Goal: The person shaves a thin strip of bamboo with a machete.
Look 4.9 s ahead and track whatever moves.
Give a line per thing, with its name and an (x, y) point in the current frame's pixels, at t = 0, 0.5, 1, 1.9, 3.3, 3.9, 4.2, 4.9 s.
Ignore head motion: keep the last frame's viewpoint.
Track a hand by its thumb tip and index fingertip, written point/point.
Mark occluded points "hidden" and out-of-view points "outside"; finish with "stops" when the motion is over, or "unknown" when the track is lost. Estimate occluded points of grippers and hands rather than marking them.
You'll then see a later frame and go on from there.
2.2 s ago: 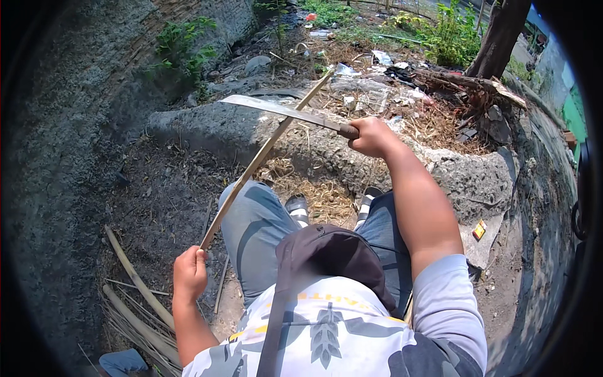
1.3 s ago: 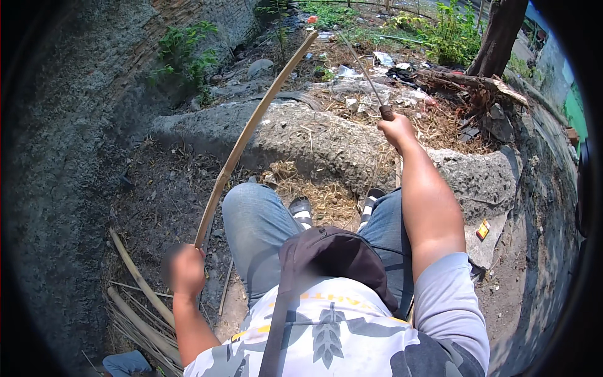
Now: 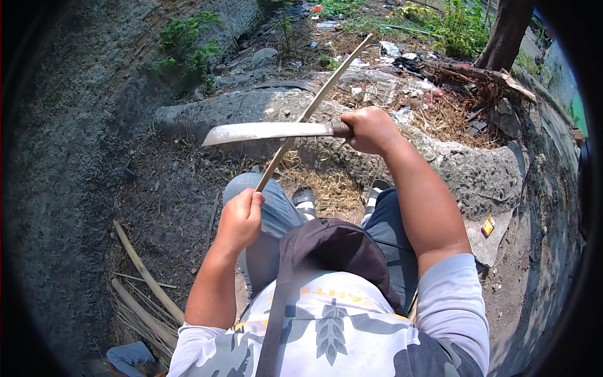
machete with wooden handle: (281, 129) (269, 131) (277, 125) (272, 137) (271, 129) (259, 143) (277, 140) (267, 144)
right hand: (354, 135)/(351, 127) (341, 143)/(342, 133) (347, 132)/(348, 127) (348, 141)/(342, 133) (344, 142)/(343, 135) (343, 141)/(337, 134) (352, 140)/(349, 133) (342, 144)/(339, 138)

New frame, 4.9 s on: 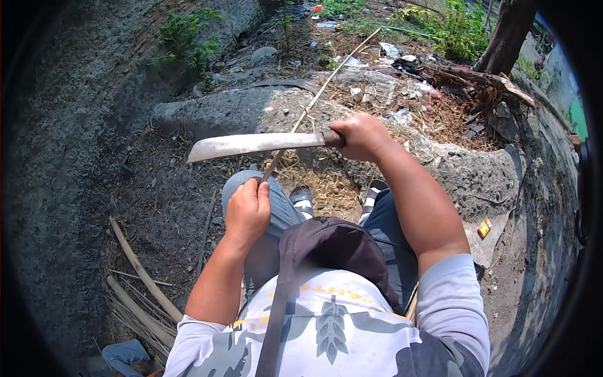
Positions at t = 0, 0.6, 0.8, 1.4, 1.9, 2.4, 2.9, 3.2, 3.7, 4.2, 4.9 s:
machete with wooden handle: (268, 141) (268, 137) (306, 92) (283, 116) (262, 135) (266, 137) (279, 124) (281, 138) (279, 128) (327, 77) (340, 68)
thin bamboo strip: (303, 116) (299, 117) (291, 128) (296, 130) (302, 122) (302, 122) (300, 126) (299, 135) (302, 119) (294, 123) (296, 130)
left hand: (262, 183)/(259, 187) (258, 190)/(256, 192) (247, 200)/(246, 201) (250, 201)/(248, 201) (254, 202)/(255, 205) (256, 198)/(258, 200) (253, 199)/(254, 203) (246, 211)/(247, 214) (252, 191)/(253, 194) (245, 199)/(247, 203) (244, 210)/(241, 207)
right hand: (343, 143)/(340, 137) (344, 141)/(342, 134) (364, 123)/(365, 116) (358, 133)/(354, 124) (339, 142)/(341, 133) (342, 145)/(342, 137) (353, 141)/(350, 132) (351, 145)/(347, 138) (354, 136)/(349, 128) (369, 122)/(370, 115) (369, 120)/(374, 114)

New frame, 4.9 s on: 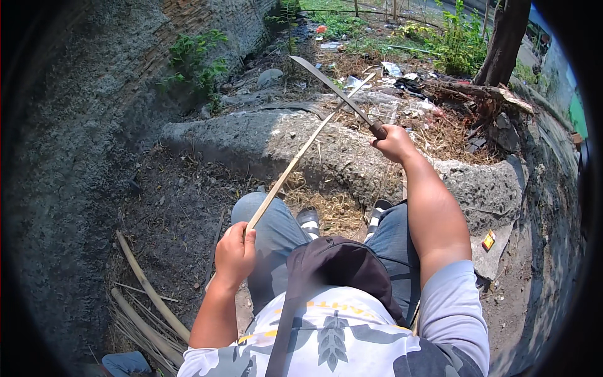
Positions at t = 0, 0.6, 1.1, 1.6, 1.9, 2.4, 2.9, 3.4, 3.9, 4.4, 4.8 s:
machete with wooden handle: (339, 92) (318, 105) (271, 165) (261, 167) (269, 162) (277, 150) (279, 153) (286, 143) (303, 122) (292, 136) (301, 129)
thin bamboo strip: (300, 155) (297, 162) (288, 141) (290, 143) (288, 148) (301, 146) (306, 143) (307, 152) (300, 156) (297, 158) (292, 162)
left hand: (251, 230)/(248, 228) (250, 237)/(247, 233) (253, 227)/(252, 226) (256, 225)/(259, 227) (253, 227)/(257, 228) (261, 223)/(265, 228) (264, 218)/(266, 224) (267, 218)/(267, 225) (255, 228)/(255, 231) (252, 233)/(253, 236) (242, 239)/(243, 242)
right hand: (368, 142)/(374, 136) (369, 144)/(369, 136) (345, 152)/(343, 146) (337, 162)/(339, 154) (340, 161)/(340, 155) (346, 159)/(345, 153) (352, 161)/(346, 154) (352, 160)/(349, 153) (363, 149)/(357, 143) (359, 156)/(352, 150) (367, 149)/(361, 142)

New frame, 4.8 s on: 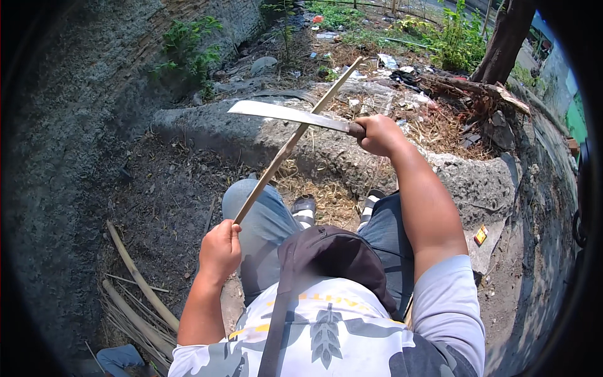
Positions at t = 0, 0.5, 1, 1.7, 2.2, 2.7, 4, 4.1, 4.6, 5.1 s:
machete with wooden handle: (298, 116) (293, 124) (275, 129) (294, 116) (290, 118) (292, 115) (289, 125) (317, 96) (279, 138) (266, 161)
thin bamboo strip: (287, 148) (284, 149) (285, 143) (290, 146) (295, 150) (286, 153) (280, 155) (273, 157) (277, 155) (275, 151)
left hand: (234, 227)/(235, 230) (230, 231)/(230, 232) (237, 231)/(240, 238) (244, 230)/(246, 238) (240, 234)/(240, 240) (230, 237)/(230, 240) (223, 236)/(222, 238) (219, 240)/(218, 241) (220, 240)/(220, 239) (226, 233)/(225, 234)
right hand: (364, 139)/(358, 132) (363, 141)/(360, 134) (345, 147)/(346, 140) (363, 139)/(355, 129) (361, 139)/(359, 132) (350, 147)/(348, 138) (347, 141)/(349, 134) (363, 131)/(367, 126) (347, 149)/(345, 143) (332, 157)/(336, 149)

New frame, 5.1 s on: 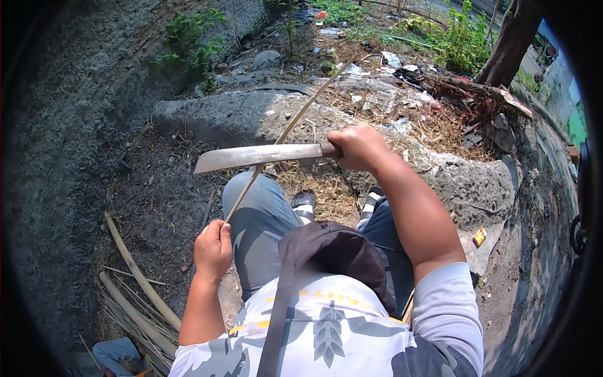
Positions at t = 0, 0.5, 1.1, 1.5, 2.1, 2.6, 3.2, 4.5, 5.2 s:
machete with wooden handle: (269, 154) (286, 112) (277, 117) (327, 90) (300, 104) (277, 138) (285, 144) (270, 149) (276, 130)
thin bamboo strip: (278, 143) (287, 147) (281, 139) (297, 172) (277, 153) (276, 142) (280, 150) (298, 136) (290, 121)
left hand: (226, 226)/(224, 227) (239, 222)/(235, 225) (228, 222)/(234, 232) (229, 238)/(230, 248) (215, 230)/(220, 238) (223, 225)/(231, 234) (239, 221)/(247, 229) (238, 224)/(241, 233) (240, 206)/(243, 215)
right hand: (336, 151)/(340, 143) (345, 142)/(350, 135) (340, 143)/(346, 137) (366, 133)/(371, 128) (355, 137)/(359, 131) (341, 148)/(349, 141) (343, 151)/(355, 147) (347, 151)/(346, 142) (352, 142)/(349, 136)

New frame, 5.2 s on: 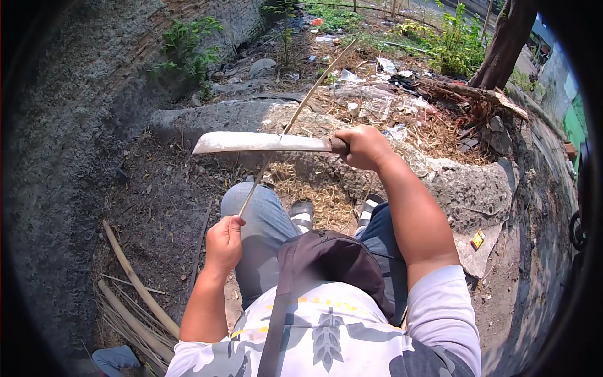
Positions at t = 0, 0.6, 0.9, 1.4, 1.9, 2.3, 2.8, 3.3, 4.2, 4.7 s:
machete with wooden handle: (271, 142) (283, 134) (263, 153) (265, 155) (258, 157) (282, 125) (317, 94) (276, 132) (298, 108) (265, 143)
thin bamboo strip: (285, 133) (294, 146) (291, 145) (289, 151) (279, 151) (274, 156) (281, 165) (285, 146) (286, 157) (277, 141)
left hand: (237, 218)/(240, 227) (242, 221)/(244, 226) (242, 226)/(244, 230) (241, 233)/(242, 237) (230, 242)/(231, 246) (225, 241)/(226, 245) (224, 244)/(222, 246) (235, 232)/(235, 236) (234, 239)/(235, 243) (229, 233)/(235, 241)
right hand: (346, 152)/(343, 146) (352, 154)/(345, 148) (341, 159)/(337, 152) (340, 162)/(336, 155) (338, 164)/(330, 154) (344, 153)/(345, 146) (358, 141)/(360, 137) (348, 153)/(343, 145) (359, 141)/(356, 134) (342, 151)/(339, 144)

